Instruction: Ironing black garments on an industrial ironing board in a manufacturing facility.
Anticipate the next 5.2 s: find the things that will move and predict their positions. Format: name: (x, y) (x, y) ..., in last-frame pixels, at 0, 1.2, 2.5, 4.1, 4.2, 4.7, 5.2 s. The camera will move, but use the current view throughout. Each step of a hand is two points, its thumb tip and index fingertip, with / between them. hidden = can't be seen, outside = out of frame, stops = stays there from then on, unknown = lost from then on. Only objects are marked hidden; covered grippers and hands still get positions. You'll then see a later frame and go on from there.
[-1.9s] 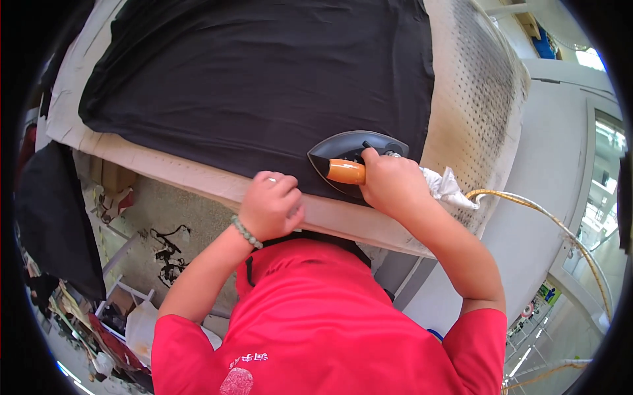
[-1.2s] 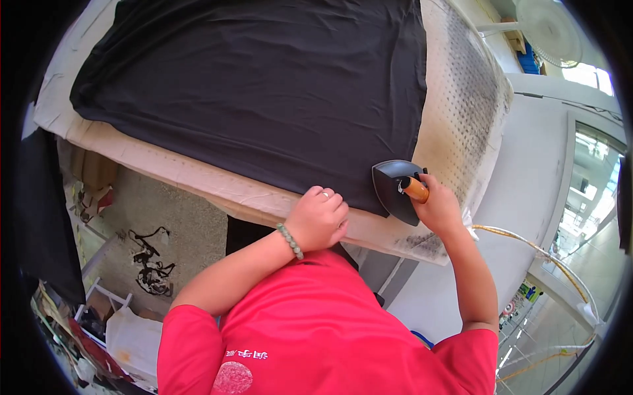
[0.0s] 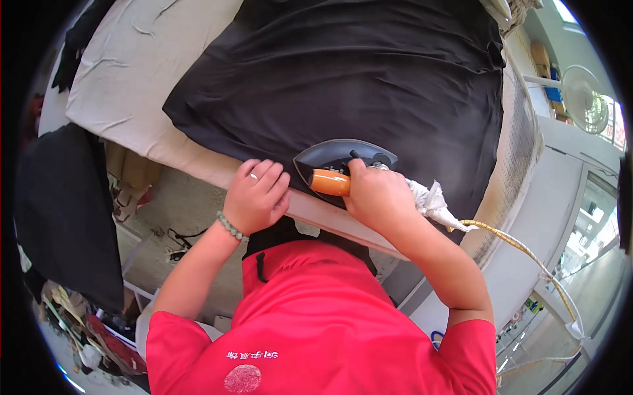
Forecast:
steam iron with orange wooden handle: (344, 170) (242, 134) (488, 223) stops
black skirt: (351, 94) (329, 71) (354, 104) (449, 133) (429, 117) (477, 44) (418, 73)
left hand: (286, 191)/(287, 176) (174, 113)/(168, 110) (192, 118)/(186, 130) (136, 32)/(160, 27) (198, 10)/(208, 18) outside (228, 65)/(228, 72)
right hand: (350, 189)/(360, 180) (243, 167)/(260, 130) (463, 225)/(470, 225) (511, 249)/(508, 248) (513, 218)/(508, 221) (535, 193)/(526, 197) (469, 203)/(461, 208)

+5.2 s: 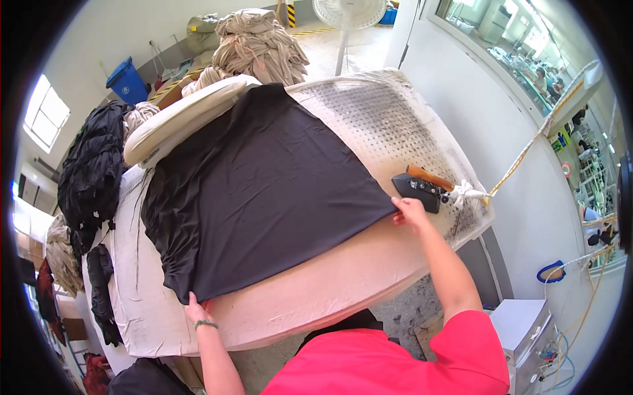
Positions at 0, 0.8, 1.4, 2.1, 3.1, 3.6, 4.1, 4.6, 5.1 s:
steam iron with orange wooden handle: (418, 190) (418, 190) (418, 190) (405, 227) (394, 240) (368, 196) (315, 144) (344, 155) (368, 155)
black skirt: (262, 193) (277, 225) (280, 226) (286, 234) (274, 202) (290, 212) (285, 217) (286, 218) (292, 211)
left hand: (187, 290)/(193, 292) (319, 308)/(313, 288) (359, 239)/(347, 216) (406, 287)/(403, 265) (369, 232)/(363, 222) (337, 174)/(329, 160) (300, 116)/(285, 117) (292, 132)/(290, 126) (288, 121)/(288, 118)
right hand: (392, 200)/(394, 210) (400, 248)/(402, 256) (393, 265)/(398, 259) (411, 224)/(407, 210) (398, 248)/(401, 241) (374, 198)/(378, 196) (321, 134)/(321, 136) (346, 141)/(350, 143) (383, 252)/(398, 252)

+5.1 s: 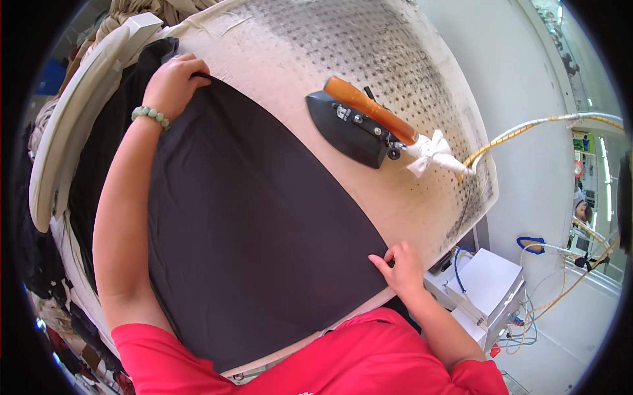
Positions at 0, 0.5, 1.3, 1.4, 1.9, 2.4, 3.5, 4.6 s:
steam iron with orange wooden handle: (353, 125) (353, 125) (348, 125) (356, 120) (321, 130) (173, 291) (210, 366) (365, 256)
black skirt: (242, 217) (249, 219) (223, 224) (223, 224) (220, 217) (189, 278) (208, 263) (223, 268)
left hand: (203, 78)/(202, 73) (203, 69)/(202, 65) (347, 266)/(344, 250) (242, 293)/(225, 285) (179, 349)/(181, 341) (178, 386)/(173, 369) (189, 385)/(187, 369) (179, 393)/(180, 374)
right hand: (373, 259)/(391, 256) (384, 264)/(394, 268) (366, 125)/(372, 98) (366, 108)/(377, 100) (311, 90)/(342, 105) (151, 292)/(165, 280) (212, 364)/(216, 349) (377, 244)/(385, 242)

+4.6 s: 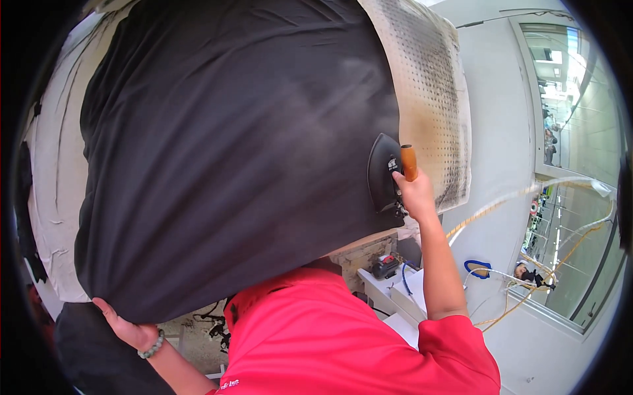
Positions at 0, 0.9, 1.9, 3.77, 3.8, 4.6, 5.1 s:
steam iron with orange wooden handle: (390, 173) (422, 130) (428, 133) stops
black skirt: (237, 148) (242, 117) (284, 177) (250, 132) (251, 130) (263, 143) (260, 162)
left hand: (94, 300)/(104, 274) (108, 271)/(114, 258) (134, 296)/(122, 281) (59, 209)/(50, 210) (60, 192)/(52, 196) (83, 224)/(84, 224) (106, 261)/(100, 264)
right hand: (394, 173)/(399, 176) (428, 122)/(433, 125) (430, 207)/(429, 204) outside outside (414, 185)/(413, 196) (402, 209)/(408, 217)

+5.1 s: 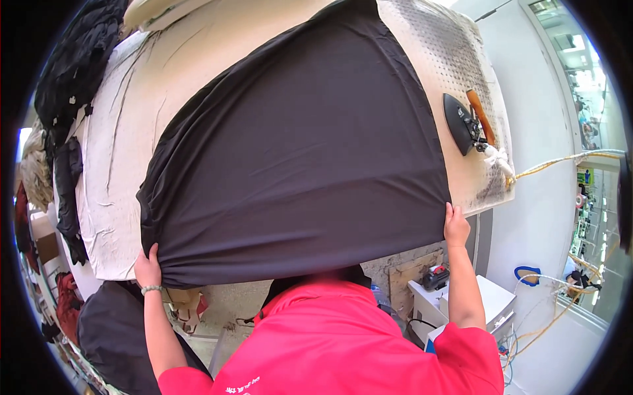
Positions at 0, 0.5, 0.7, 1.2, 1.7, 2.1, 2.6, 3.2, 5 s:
steam iron with orange wooden handle: (464, 122) (464, 122) (464, 122) (464, 122) (464, 122) (464, 122) (453, 121) (381, 102) (417, 95)
black skirt: (307, 158) (314, 143) (336, 135) (347, 125) (360, 131) (364, 118) (344, 112) (328, 136) (292, 167)
left hand: (153, 245)/(146, 249) (300, 229)/(308, 207) (329, 208)/(338, 181) (374, 63)/(382, 46) (385, 49)/(393, 48) (395, 51)/(403, 42) (412, 69)/(409, 45) (446, 202)/(450, 193) (143, 252)/(134, 256)
right hand: (447, 205)/(453, 213) (333, 238)/(329, 213) (430, 180)/(441, 161) (424, 179)/(429, 184) (429, 180)/(436, 188) (430, 178)/(439, 185) (462, 125)/(469, 111) (390, 95)/(388, 91) (420, 74)/(430, 90)

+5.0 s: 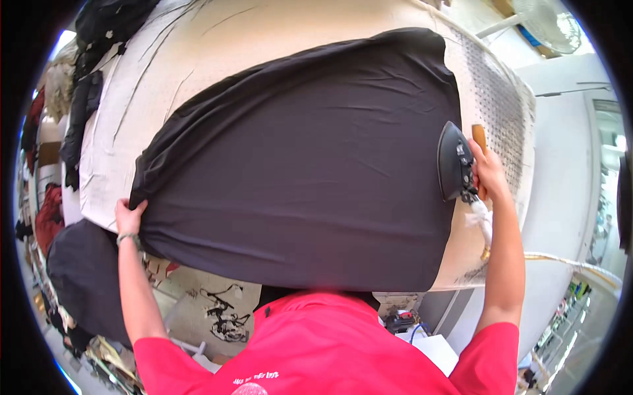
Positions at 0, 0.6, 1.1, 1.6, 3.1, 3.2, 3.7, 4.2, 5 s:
steam iron with orange wooden handle: (458, 162) (191, 214) (429, 193) (199, 219) (432, 240) (444, 241) (388, 217) (496, 198) (496, 198)
black skirt: (312, 173) (311, 163) (283, 179) (302, 181) (308, 188) (318, 184) (320, 177) (341, 175) (320, 201)
left hand: (140, 202)/(130, 201) (136, 178)/(146, 179) (116, 181)/(135, 176) (130, 181)/(145, 184) (102, 176)/(117, 172) (106, 173)/(120, 171) (93, 165)/(101, 165) (110, 190)/(121, 190) (153, 219)/(143, 208)
right hand: (470, 142)/(472, 163) (163, 215)/(199, 203) (448, 164)/(442, 190) (167, 237)/(203, 215) (440, 236)/(443, 245) (453, 236)/(457, 246) (399, 237)/(403, 227) (481, 201)/(496, 196) (427, 296)/(431, 295)

